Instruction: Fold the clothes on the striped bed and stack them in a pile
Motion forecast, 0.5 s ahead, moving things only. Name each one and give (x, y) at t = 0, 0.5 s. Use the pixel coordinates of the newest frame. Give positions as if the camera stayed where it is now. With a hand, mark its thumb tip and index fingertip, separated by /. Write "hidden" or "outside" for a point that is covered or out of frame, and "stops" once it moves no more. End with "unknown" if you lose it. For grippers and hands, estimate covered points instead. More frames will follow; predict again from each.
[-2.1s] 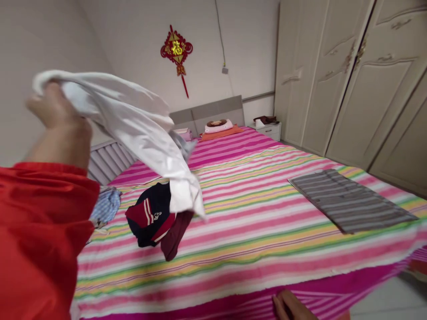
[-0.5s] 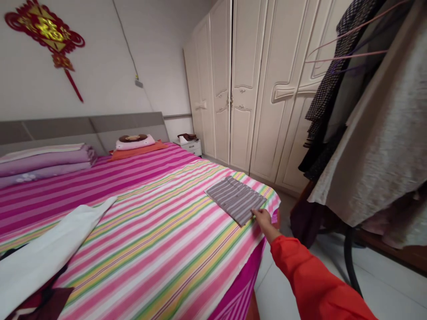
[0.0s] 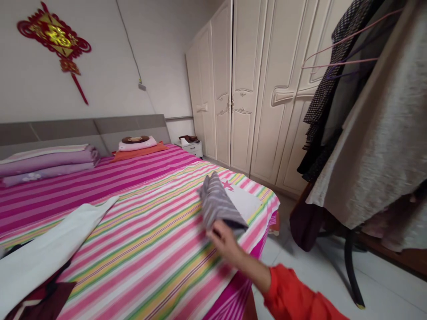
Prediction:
gray striped garment: (219, 206) (165, 296)
right hand: (208, 233)/(213, 240) outside

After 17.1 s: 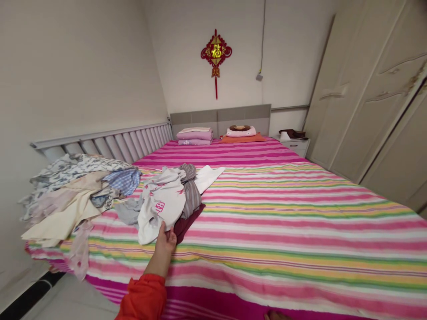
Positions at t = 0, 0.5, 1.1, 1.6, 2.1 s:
T-shirt with pink stars: (164, 197) (178, 202) (183, 201) (177, 203) (180, 201)
left hand: (166, 222)/(168, 225) (211, 235)/(206, 241) (214, 259)/(228, 279) (182, 222)/(179, 228) (190, 215)/(190, 218)

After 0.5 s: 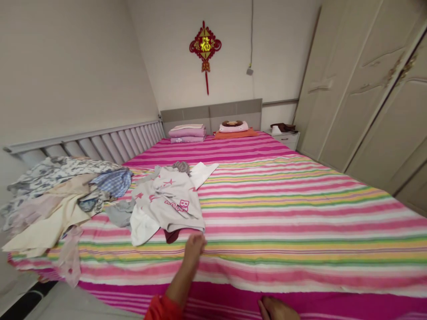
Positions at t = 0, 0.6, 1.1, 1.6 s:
left hand: (205, 230)/(200, 237) (205, 254)/(220, 272) (176, 220)/(173, 226) (183, 212)/(183, 215)

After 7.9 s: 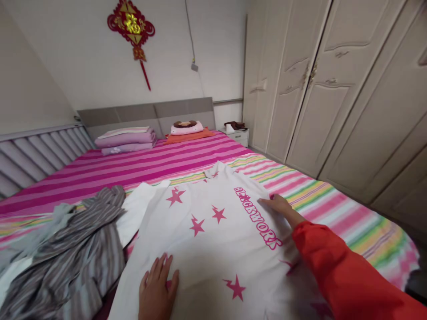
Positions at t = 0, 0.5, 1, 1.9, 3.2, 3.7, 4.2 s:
white garment: (133, 212) (133, 212) (133, 212) (133, 212) (136, 195) (120, 202) (120, 202)
T-shirt with pink stars: (213, 244) (211, 246) (212, 261) (215, 259) (218, 239) (216, 239) (209, 233)
left hand: (171, 272)/(171, 256) (173, 268)/(171, 254) (188, 293)/(183, 271) outside/(278, 310) (144, 208)/(147, 201) unknown
right hand: (260, 198)/(266, 196) (310, 220)/(313, 222) outside/(328, 300) outside/(327, 302) (286, 250)/(282, 236) (283, 247)/(281, 235) (281, 245)/(281, 234)

